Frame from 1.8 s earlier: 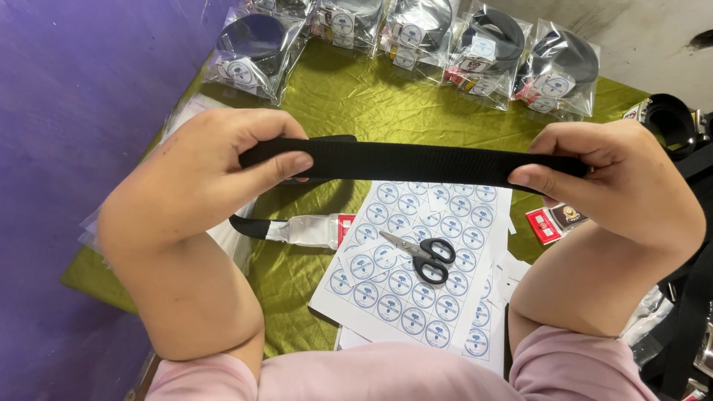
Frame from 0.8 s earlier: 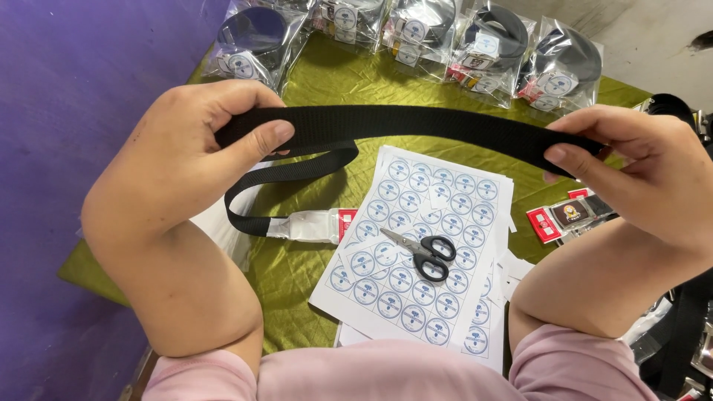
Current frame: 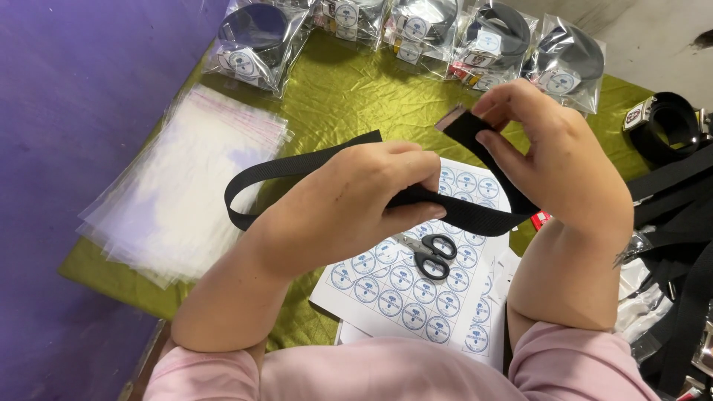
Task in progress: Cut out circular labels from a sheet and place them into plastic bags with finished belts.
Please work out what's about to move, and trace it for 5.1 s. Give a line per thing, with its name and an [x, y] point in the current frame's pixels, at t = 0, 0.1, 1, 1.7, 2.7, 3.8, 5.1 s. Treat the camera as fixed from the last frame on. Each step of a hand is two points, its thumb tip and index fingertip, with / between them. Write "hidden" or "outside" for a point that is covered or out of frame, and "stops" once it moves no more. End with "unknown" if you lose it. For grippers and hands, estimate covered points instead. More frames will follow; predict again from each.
black webbing belt with buckle and red tag: [457, 209] [459, 210] [441, 180] [436, 186] [459, 177] [428, 150] [425, 154]
left hand: [438, 210]/[415, 200] [442, 208]/[419, 198] [454, 196]/[448, 151] [453, 194]/[438, 184] [450, 189]/[430, 174] [437, 209]/[433, 131] [400, 178]/[406, 130]
right hand: [487, 134]/[483, 111] [474, 139]/[469, 123] [478, 179]/[460, 171] [470, 190]/[457, 180] [495, 170]/[477, 169] [472, 155]/[459, 143] [451, 179]/[453, 129]

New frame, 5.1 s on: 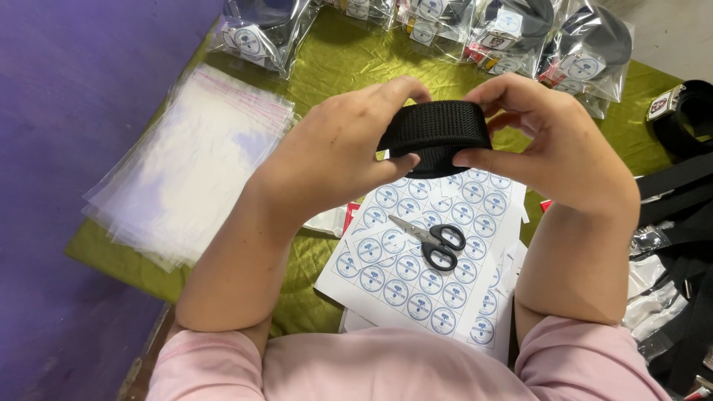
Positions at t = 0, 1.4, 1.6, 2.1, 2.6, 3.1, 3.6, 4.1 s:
black webbing belt with buckle and red tag: [437, 136] [433, 128] [445, 108] [458, 93] [465, 80] [487, 78] [432, 54] [440, 54]
left hand: [409, 161]/[417, 110] [408, 159]/[429, 91] [417, 136]/[426, 81] [442, 128]/[440, 53] [443, 132]/[440, 37] [432, 118]/[441, 18] [419, 75]/[425, 57] [434, 103]/[434, 71]
right hand: [462, 163]/[468, 110] [445, 155]/[443, 111] [473, 127]/[481, 79] [512, 102]/[498, 69] [531, 92]/[517, 45] [548, 84]/[526, 48] [475, 79]/[488, 25] [457, 101]/[468, 83]

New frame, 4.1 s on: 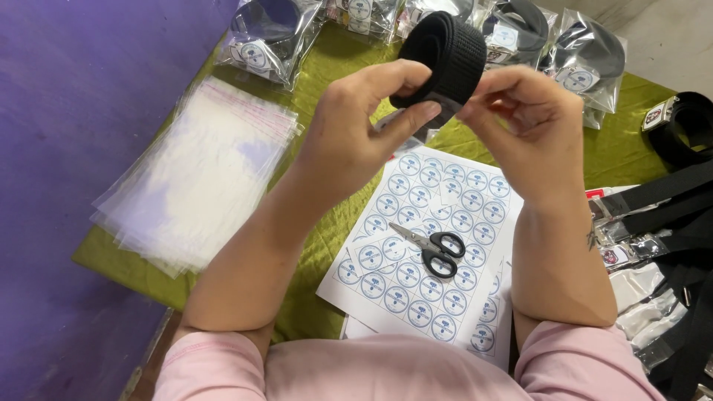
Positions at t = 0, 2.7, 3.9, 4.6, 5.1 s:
black webbing belt with buckle and red tag: [441, 65] [486, 173] [503, 178] stops
clear plastic bag: hidden hidden hidden [260, 161] [419, 106]
left hand: [436, 111]/[436, 81] [516, 277]/[514, 273] [325, 159]/[312, 144] [321, 143]/[314, 142] [439, 185]/[439, 191]
right hand: [457, 109]/[468, 92] outside/[692, 145] [495, 207]/[508, 187] [499, 205]/[522, 170] [501, 202]/[513, 184]

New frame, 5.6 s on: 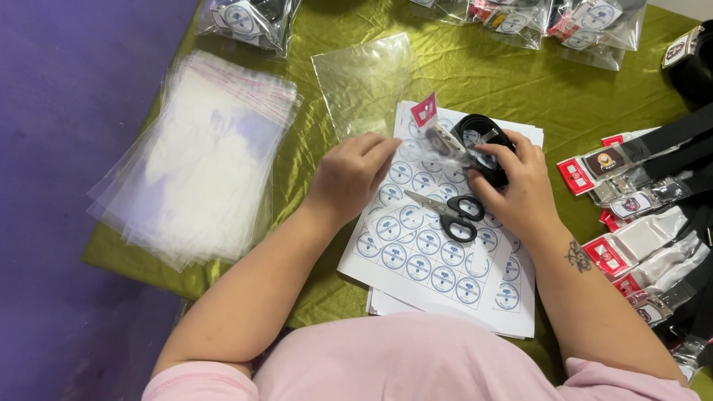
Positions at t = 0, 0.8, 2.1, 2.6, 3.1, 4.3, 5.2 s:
black webbing belt with buckle and red tag: [477, 147] [497, 161] [468, 183] [474, 180] [461, 186] [440, 178] [427, 175]
clear plastic bag: [368, 100] [370, 86] [420, 86] [403, 80] [407, 111] [407, 111] [402, 124]
left hand: [393, 153]/[398, 146] [376, 150]/[388, 118] [389, 153]/[423, 127] [416, 166]/[437, 141] [397, 156]/[435, 136] [390, 174]/[358, 91] [404, 163]/[409, 137]
right hand: [471, 174]/[478, 147] [509, 188]/[502, 190] [488, 189]/[468, 189] [508, 180]/[472, 186] [492, 185]/[458, 189] [460, 209]/[449, 197] [434, 206]/[439, 184]

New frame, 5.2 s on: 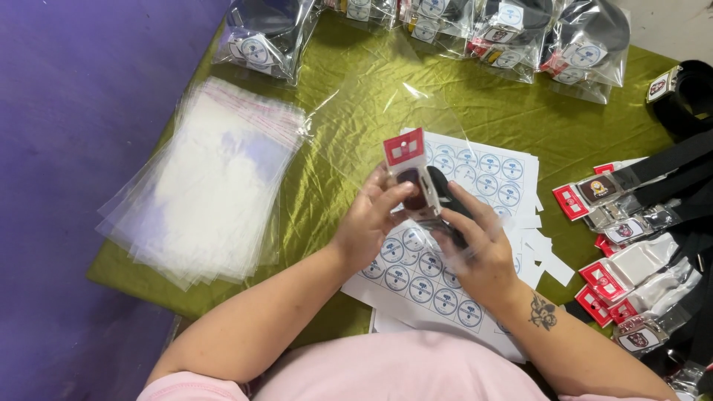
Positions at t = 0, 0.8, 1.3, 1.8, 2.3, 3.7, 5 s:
black webbing belt with buckle and red tag: [430, 198] [420, 195] [435, 187] [429, 192] [441, 196] [435, 192] [407, 133]
clear plastic bag: [407, 150] [420, 178] [440, 189] [440, 194] [450, 209] [453, 213] [452, 139]
left hand: [409, 188]/[413, 162] [400, 182]/[414, 160] [433, 216]/[445, 199] [414, 209]/[434, 200] [430, 221]/[444, 214] [448, 245]/[447, 183] [416, 231]/[410, 210]
right hand: [437, 228]/[442, 208] [426, 238]/[436, 217] [450, 223]/[454, 214] [432, 237]/[451, 207] [445, 234]/[452, 227] [443, 230]/[442, 214] [545, 179]/[535, 153]

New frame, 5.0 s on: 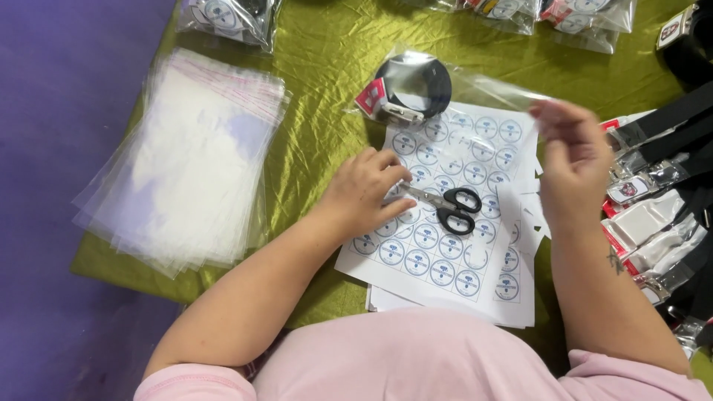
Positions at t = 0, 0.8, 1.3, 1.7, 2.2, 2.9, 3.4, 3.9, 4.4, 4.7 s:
clear plastic bag: [448, 102] [435, 120] stops
black-handled scissors: [446, 205] [442, 207] [478, 209] [516, 218] [517, 231] [474, 273] [470, 272] stops
paper strip of circular labels: hidden [412, 213] [416, 210] [425, 193] [440, 226] [421, 198] [427, 213] stops
left hand: [413, 204]/[406, 182] [395, 224]/[395, 198] [403, 231]/[389, 199] [413, 203]/[416, 191] [437, 237]/[436, 215] [415, 195]/[400, 199] [423, 210]/[402, 212] [429, 216]/[409, 217] stops
right hand: [551, 141]/[540, 113] [456, 217]/[457, 196] [489, 219]/[491, 201] [506, 238]/[503, 216] [481, 243]/[493, 233] [471, 297]/[464, 287] [474, 286]/[450, 276] [471, 284]/[454, 280] stops

